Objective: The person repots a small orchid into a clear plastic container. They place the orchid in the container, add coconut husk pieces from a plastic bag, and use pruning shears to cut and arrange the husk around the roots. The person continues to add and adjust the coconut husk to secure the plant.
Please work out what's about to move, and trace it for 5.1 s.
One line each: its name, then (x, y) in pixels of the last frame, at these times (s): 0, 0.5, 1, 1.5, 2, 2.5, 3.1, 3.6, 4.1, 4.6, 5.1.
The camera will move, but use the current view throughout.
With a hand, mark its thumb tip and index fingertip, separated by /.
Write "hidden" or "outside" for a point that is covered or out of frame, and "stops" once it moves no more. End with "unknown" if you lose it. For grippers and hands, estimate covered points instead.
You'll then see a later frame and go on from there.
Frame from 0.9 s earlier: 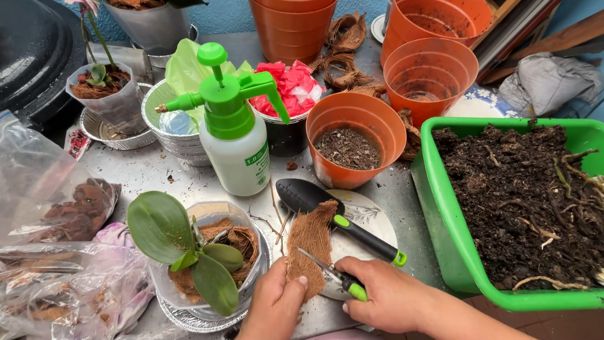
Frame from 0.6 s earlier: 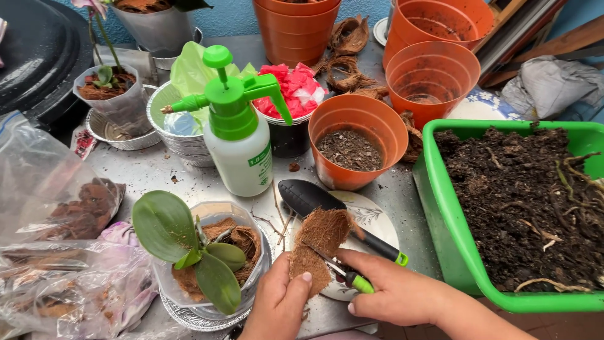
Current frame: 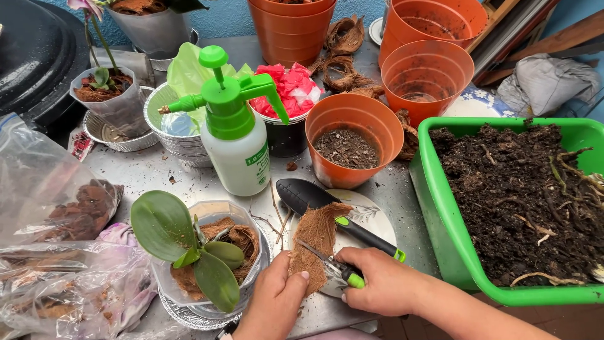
green-handled pruning shears: (343, 271) (342, 271) (345, 270) (344, 273) (346, 264) (361, 265) (334, 282) stops
large coconut husk piece: (313, 248) (314, 253) (312, 256) (313, 257) (312, 279) (303, 263) (304, 288) (287, 278) (245, 267) (140, 248) (142, 273)
triangular coconut husk piece: hidden hidden hidden hidden (319, 221) (314, 207) stops
small coconut husk strip: hidden hidden hidden hidden hidden hidden hidden hidden (351, 245) (220, 205) (194, 223)
left hand: (302, 274)/(301, 276) (306, 278)/(316, 272) (302, 279)/(301, 278) (302, 284)/(299, 281) (310, 292)/(299, 289) (298, 269)/(297, 249) (305, 309)/(300, 277) (292, 276)/(301, 263) (222, 265)/(240, 252) (78, 252)/(108, 233) (103, 262)/(123, 254)
right hand: (350, 294)/(341, 278) (344, 298)/(329, 274) (345, 300)/(335, 272) (344, 298)/(338, 278) (344, 289)/(330, 266) (355, 294)/(345, 246) (336, 280)/(330, 265) (298, 294)/(299, 278) (374, 216)/(367, 224) (240, 205)/(241, 190) (202, 211)/(209, 208)

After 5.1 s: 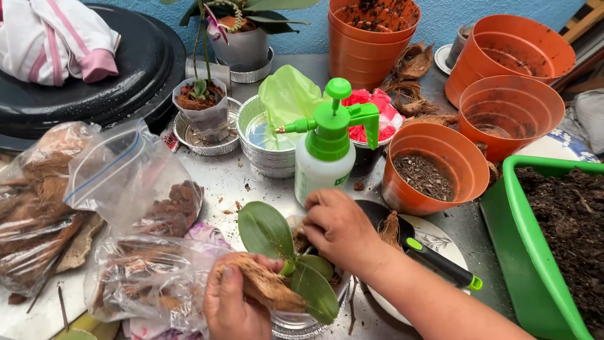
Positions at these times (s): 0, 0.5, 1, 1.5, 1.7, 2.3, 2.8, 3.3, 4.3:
large coconut husk piece: (264, 283) (264, 288) (312, 225) (334, 244) (334, 247) (333, 259) (331, 262) (334, 259) (334, 281)
left hand: (231, 268)/(246, 262) (240, 272)/(255, 265) (283, 223)/(264, 188) (335, 298)/(320, 262) (350, 301)/(318, 264) (284, 253)/(256, 219) (279, 254)/(242, 218) (283, 255)/(246, 217) (284, 263)/(247, 218)
right hand: (305, 226)/(312, 223) (322, 234)/(317, 230) (326, 237)/(317, 212) (338, 240)/(328, 205) (340, 242)/(324, 209) (341, 248)/(327, 222) (337, 250)/(314, 229) (347, 256)/(330, 228) (324, 246)/(314, 242)

